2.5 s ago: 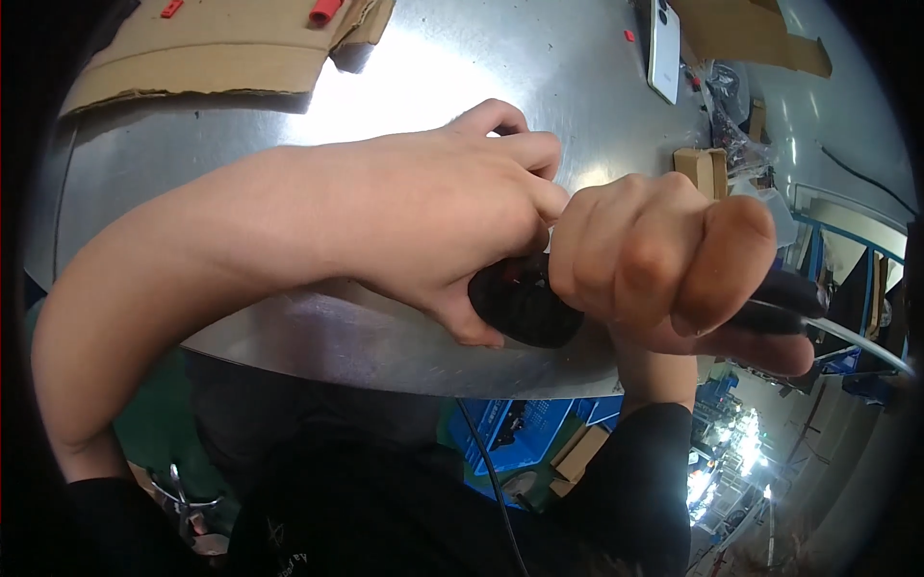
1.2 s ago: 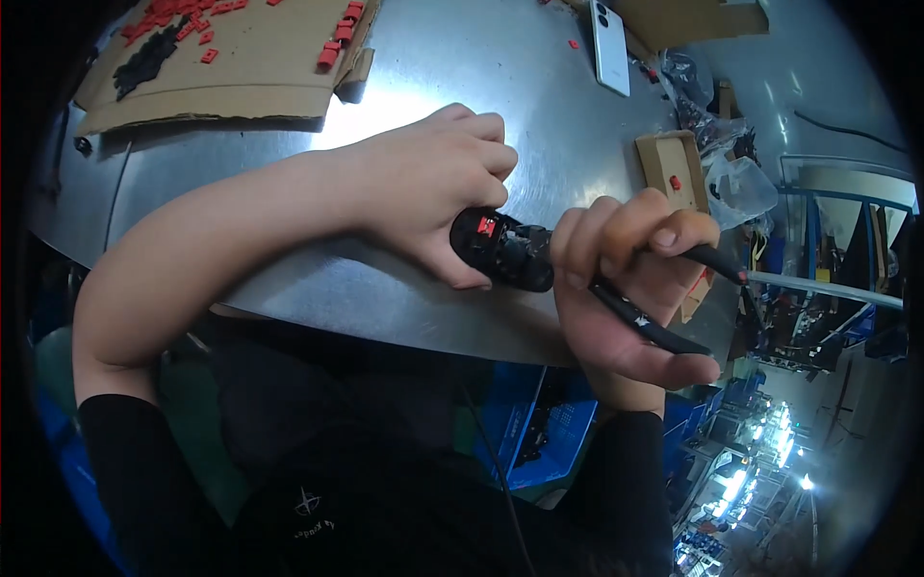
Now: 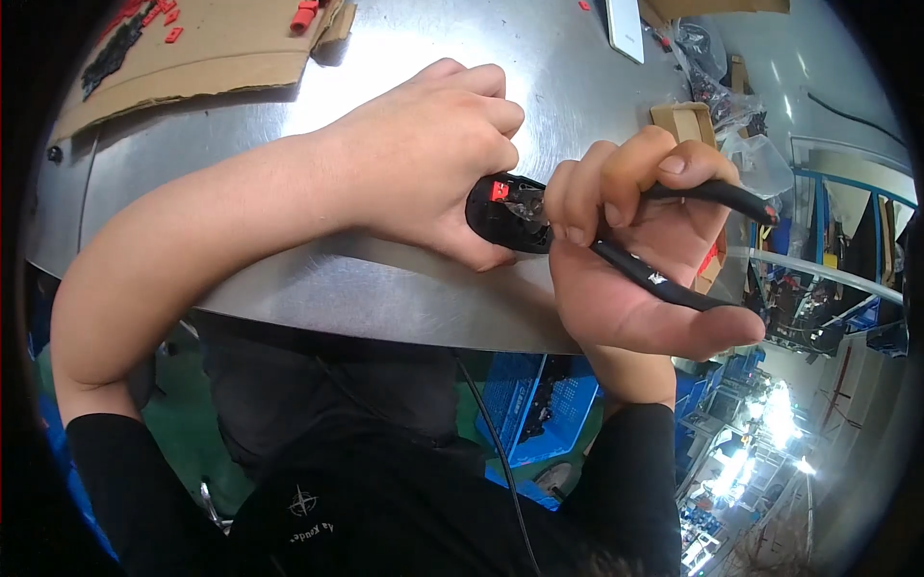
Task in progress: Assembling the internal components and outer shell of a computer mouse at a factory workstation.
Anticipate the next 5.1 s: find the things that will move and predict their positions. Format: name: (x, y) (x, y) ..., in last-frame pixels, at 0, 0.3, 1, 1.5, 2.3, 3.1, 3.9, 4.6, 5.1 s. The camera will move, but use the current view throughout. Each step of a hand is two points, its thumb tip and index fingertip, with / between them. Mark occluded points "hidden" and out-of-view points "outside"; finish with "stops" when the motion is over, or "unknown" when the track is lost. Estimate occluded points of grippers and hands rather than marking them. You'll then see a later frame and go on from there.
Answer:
black oval plastic shell: (514, 213) (511, 209) (516, 208) (509, 209) hidden (495, 216) (445, 188) (477, 192) (474, 202)
black-handled cutting pliers: (621, 245) (614, 248) (614, 242) (614, 241) (635, 201) (583, 183) (557, 204) (709, 220) (629, 178)
left hand: (495, 238)/(466, 173) (490, 238)/(469, 174) (503, 232)/(470, 170) (486, 235)/(490, 179) (500, 249)/(532, 199) (465, 234)/(475, 162) (447, 243)/(490, 142) (456, 199)/(499, 146) (445, 220)/(476, 161)
right hand: (766, 384)/(681, 166) (729, 418)/(661, 174) (752, 389)/(692, 180) (750, 406)/(642, 197) (608, 143)/(524, 171) (534, 189)/(551, 177) (519, 197)/(531, 117) (840, 359)/(791, 65) (836, 296)/(684, 26)

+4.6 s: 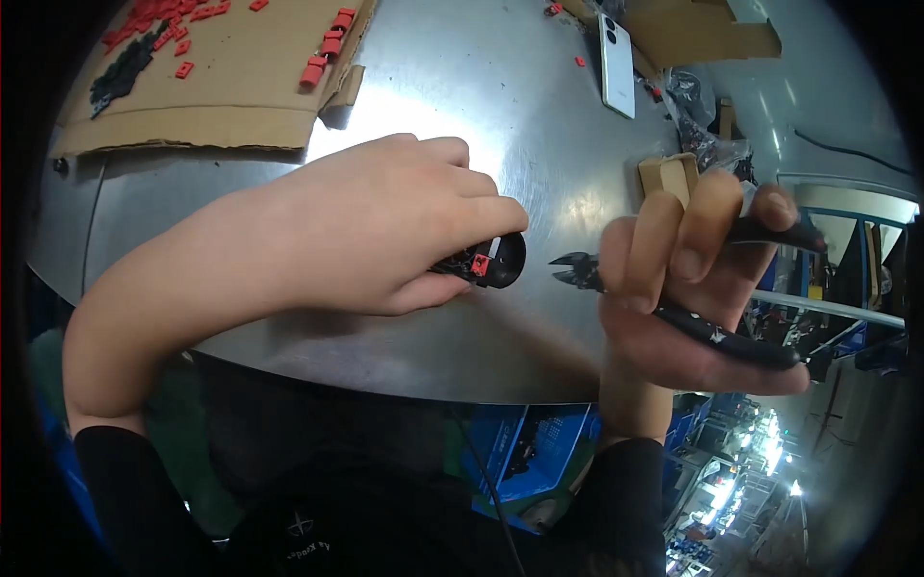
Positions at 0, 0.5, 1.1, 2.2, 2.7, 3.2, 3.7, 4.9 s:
black oval plastic shell: (469, 263) (466, 270) (470, 272) (456, 301) (477, 284) (480, 278) (474, 281) (487, 268)
black-handled cutting pliers: (679, 303) (604, 278) (581, 297) (639, 365) (628, 323) (622, 311) (621, 302) (676, 297)
left hand: (450, 268)/(491, 220) (438, 285)/(469, 230) (444, 296)/(452, 241) (445, 286)/(462, 258) (455, 302)/(461, 239) (443, 288)/(463, 233) (437, 292)/(456, 240) (453, 292)/(503, 227)
right hand: (801, 415)/(773, 158) (788, 375)/(670, 138) (756, 412)/(626, 207) (657, 414)/(555, 409) (773, 391)/(661, 282) (764, 381)/(654, 269) (754, 358)/(619, 282) (689, 378)/(704, 233)

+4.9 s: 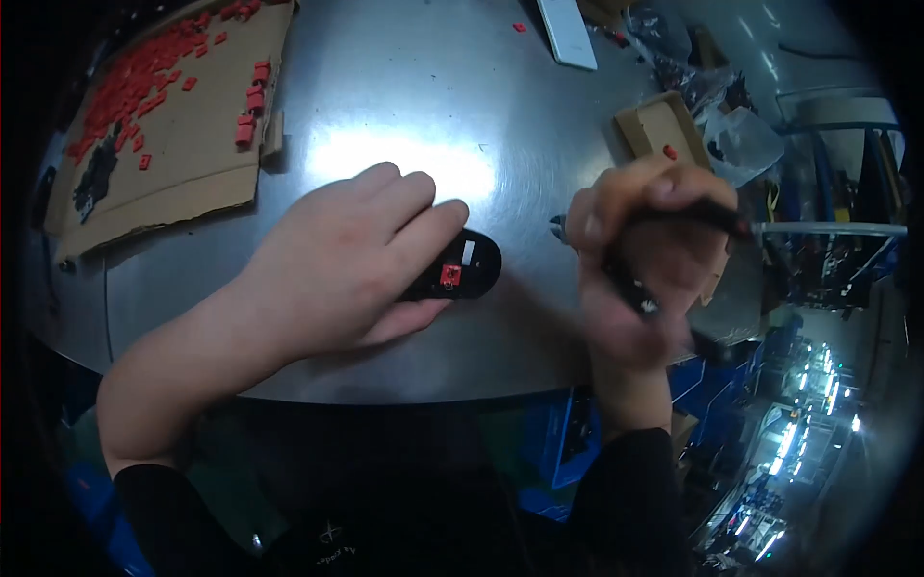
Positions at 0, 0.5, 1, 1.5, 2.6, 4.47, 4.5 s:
black oval plastic shell: (448, 268) (403, 233) (426, 230) (414, 152) (430, 244) (430, 179) (428, 179)
black-handled cutting pliers: (628, 263) (489, 267) (488, 249) (527, 205) (483, 242) (540, 214) (538, 208)
left hand: (424, 299)/(450, 225) (399, 256)/(418, 170) (408, 261)/(425, 183) (427, 198)/(415, 97) (442, 200)/(457, 176) (388, 261)/(432, 130) (382, 253)/(430, 129)
right hand: (657, 360)/(656, 177) (460, 248)/(446, 213) (485, 238)/(465, 206) (502, 213)/(529, 131) (477, 218)/(503, 184) (484, 237)/(517, 151) (481, 236)/(512, 150)

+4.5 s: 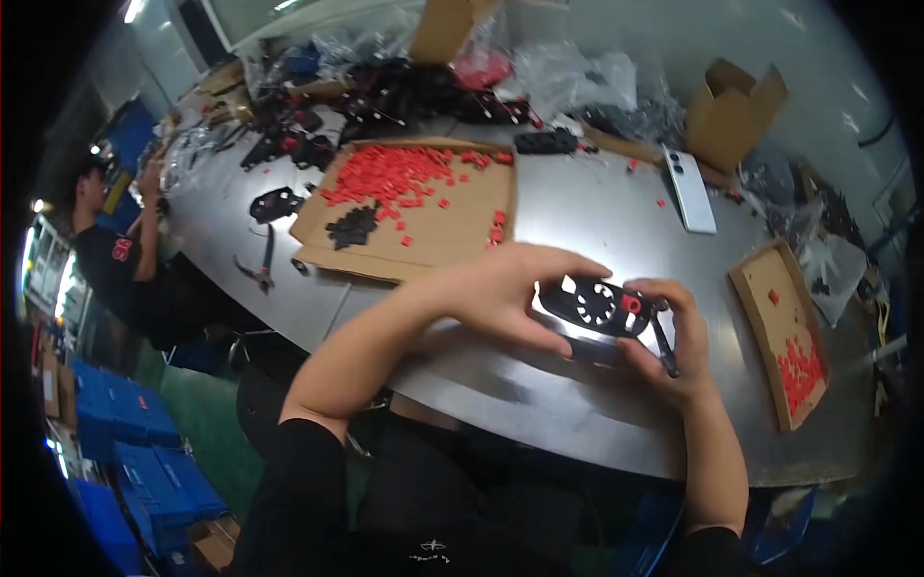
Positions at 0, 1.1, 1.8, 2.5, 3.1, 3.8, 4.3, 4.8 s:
black-handled cutting pliers: (661, 336) (595, 314) (633, 281) (642, 282) stops
black oval plastic shell: hidden hidden (385, 121) (593, 297) (610, 289) (614, 298) stops
small red switch: hidden hidden hidden (470, 161) (538, 191) (561, 256) (589, 305) (583, 305)
left hand: (562, 341)/(598, 275) (351, 136)/(328, 140) (352, 109)/(377, 129) (465, 164)/(457, 154) (538, 202)/(539, 175) (556, 252)/(571, 247) (576, 281)/(582, 275) (568, 279)/(580, 277)
right hand: (620, 345)/(640, 291) (598, 322)/(601, 288) (582, 323)/(634, 249) (605, 309)/(603, 308) (641, 298)/(617, 294) (657, 298)/(626, 293) (651, 301)/(624, 293) (641, 309)/(618, 303)

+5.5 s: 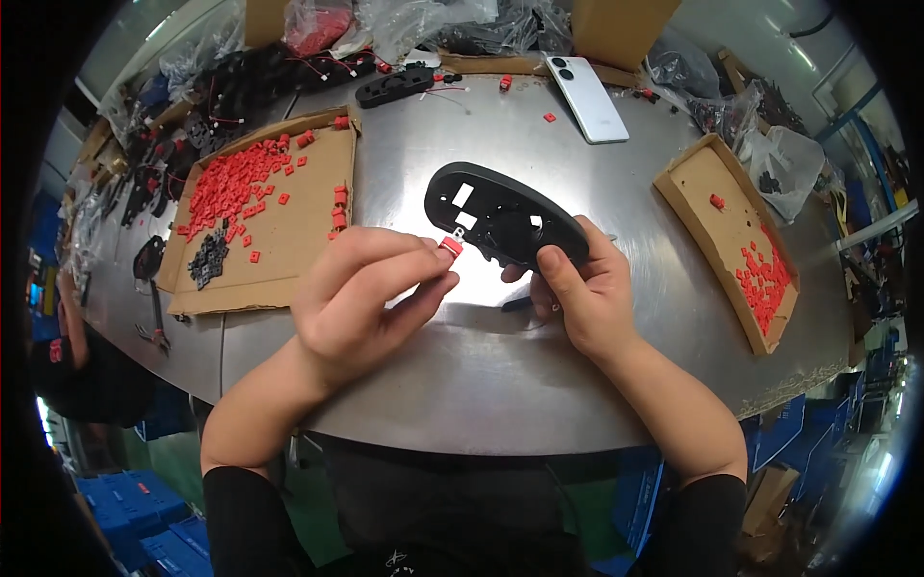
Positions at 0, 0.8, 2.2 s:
black oval plastic shell: (505, 218) (486, 237) (491, 311)
small red switch: (452, 245) (439, 240) (449, 283)
left hand: (440, 265)/(438, 245) (432, 260)/(436, 244) (447, 305)/(450, 268)
right hand: (543, 242)/(523, 228) (511, 286)/(513, 254) (477, 344)/(477, 243)

